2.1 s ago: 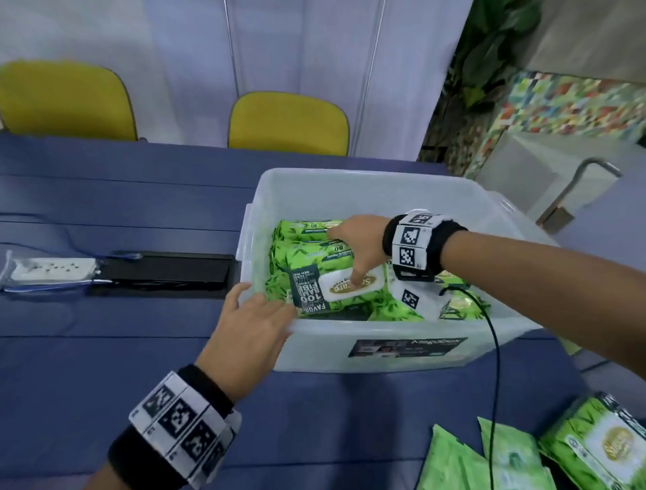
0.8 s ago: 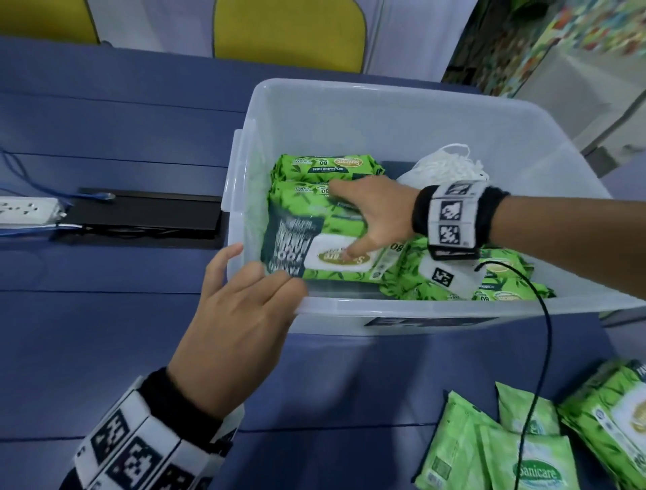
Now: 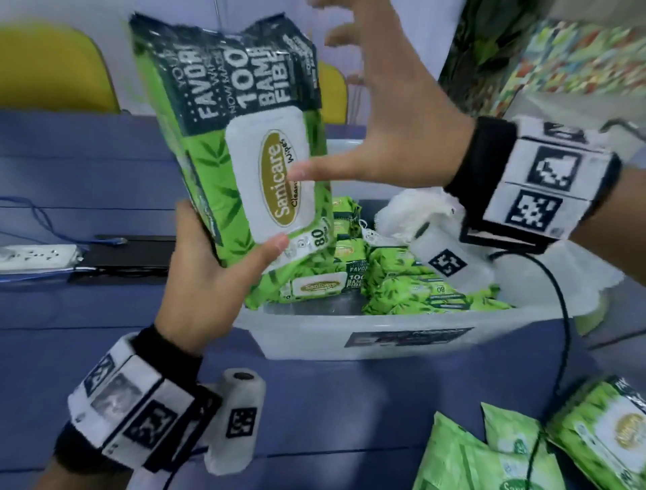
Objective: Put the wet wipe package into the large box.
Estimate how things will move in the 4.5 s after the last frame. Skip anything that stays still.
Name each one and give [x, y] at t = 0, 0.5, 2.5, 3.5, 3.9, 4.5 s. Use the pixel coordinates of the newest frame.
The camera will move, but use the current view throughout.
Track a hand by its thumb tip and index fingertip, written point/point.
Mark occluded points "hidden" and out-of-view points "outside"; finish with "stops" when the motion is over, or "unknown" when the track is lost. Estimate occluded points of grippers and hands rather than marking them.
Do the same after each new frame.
large green wet wipe pack: [247, 162] [293, 224] [311, 255] stops
large green wet wipe pack: hidden hidden outside outside outside [486, 380]
left hand: [287, 236]/[239, 190] [308, 268]/[271, 197] unknown
right hand: [285, 164]/[317, 12] [349, 223]/[298, 178] unknown

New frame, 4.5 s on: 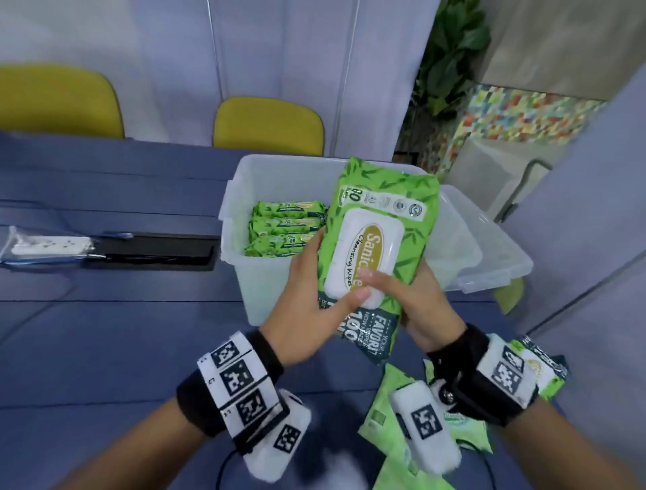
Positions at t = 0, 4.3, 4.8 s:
large green wet wipe pack: [538, 368] [518, 367] hidden
right hand: [356, 277]/[363, 241] [502, 352]/[571, 378] unknown

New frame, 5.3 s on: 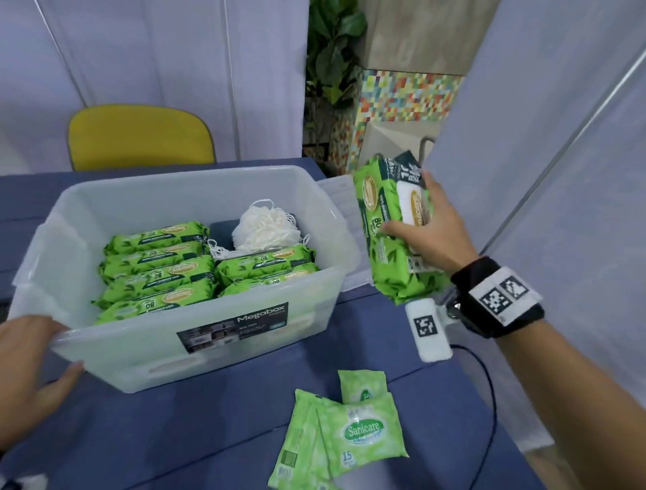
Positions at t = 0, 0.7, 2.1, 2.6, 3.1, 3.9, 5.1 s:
large green wet wipe pack: hidden [231, 249] [131, 233] [148, 231] stops
small light green wipe packet: [361, 431] [361, 431] [361, 431] [361, 431] [358, 430] [294, 427] [281, 466]
small light green wipe packet: [363, 386] [363, 386] [363, 386] [363, 386] [363, 386] [363, 386] [378, 420]

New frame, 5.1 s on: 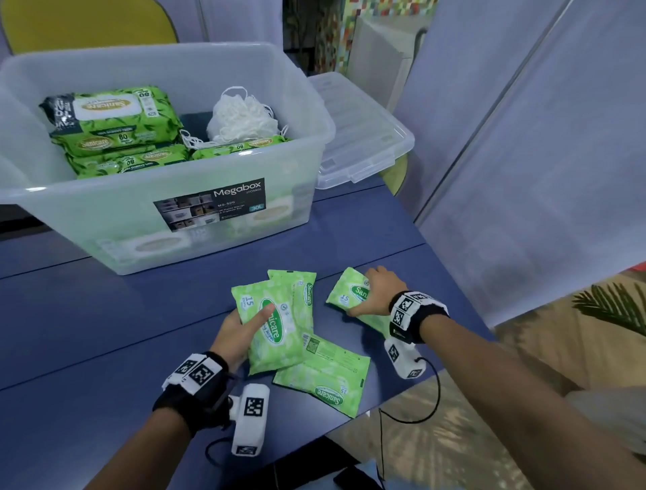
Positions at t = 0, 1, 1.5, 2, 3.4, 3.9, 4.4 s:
small light green wipe packet: [268, 323] [235, 348] [208, 352] [214, 344] [242, 310] [219, 310] [241, 316]
small light green wipe packet: [356, 296] [221, 384] [199, 391] [195, 382] [254, 365] [232, 361] [249, 365]
small light green wipe packet: [296, 295] [288, 303] [274, 302] [255, 280] hidden [234, 353] [253, 361]
small light green wipe packet: [325, 373] [325, 373] [325, 373] [325, 373] [325, 373] [309, 374] [320, 287]
left hand: [271, 307]/[274, 304] [226, 333]/[230, 331] [196, 338]/[202, 334] [202, 327]/[206, 324] [251, 301]/[252, 287] [225, 303]/[213, 288] [242, 305]/[234, 291]
right hand: [346, 314]/[365, 284] [291, 293]/[318, 288] [287, 298]/[301, 293] [262, 295]/[264, 278] [250, 296]/[250, 242] [315, 408]/[314, 340] [334, 280]/[309, 280]

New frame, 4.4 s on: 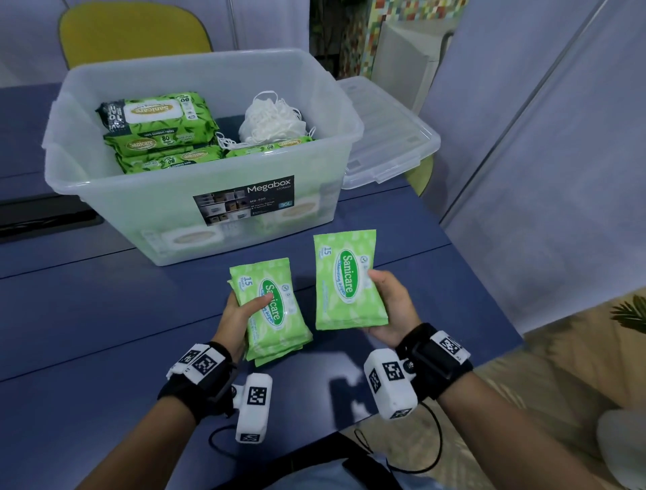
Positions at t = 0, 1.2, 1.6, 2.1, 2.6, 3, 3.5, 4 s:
small light green wipe packet: [271, 305] [298, 317] [276, 286] [152, 141] [153, 69] [146, 133] [155, 150] [150, 150]
small light green wipe packet: [275, 357] [292, 290] [256, 233] hidden hidden hidden hidden hidden
small light green wipe packet: [281, 350] [295, 299] [260, 244] hidden hidden hidden hidden hidden
small light green wipe packet: [347, 279] [296, 308] [258, 252] hidden hidden hidden hidden hidden
left hand: [271, 296]/[263, 283] [311, 339]/[283, 285] [277, 300]/[269, 267] [146, 131]/[138, 130] [103, 192]/[107, 169] [100, 208]/[106, 172] stops
right hand: [362, 272]/[336, 272] [295, 335]/[295, 305] [281, 295]/[278, 246] [129, 146]/[163, 129] [134, 57]/[154, 66] [126, 124]/[156, 130] [131, 140]/[170, 148] [112, 126]/[78, 103]

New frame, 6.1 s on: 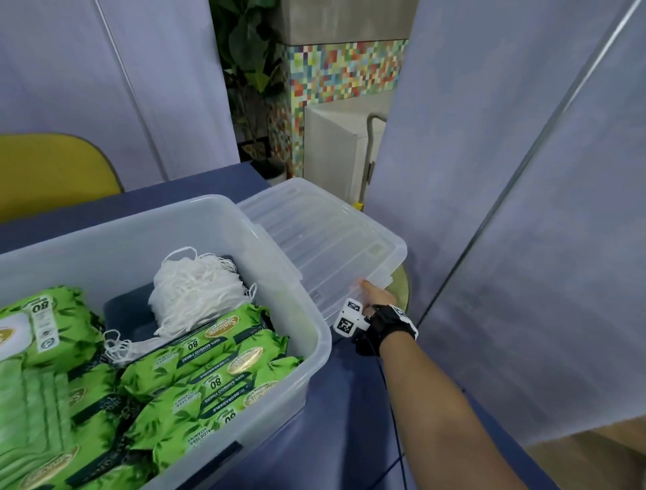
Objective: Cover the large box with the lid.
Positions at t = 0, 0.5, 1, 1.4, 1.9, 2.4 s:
clear plastic box lid: hidden hidden [246, 85] [71, 305] [75, 302] [123, 323]

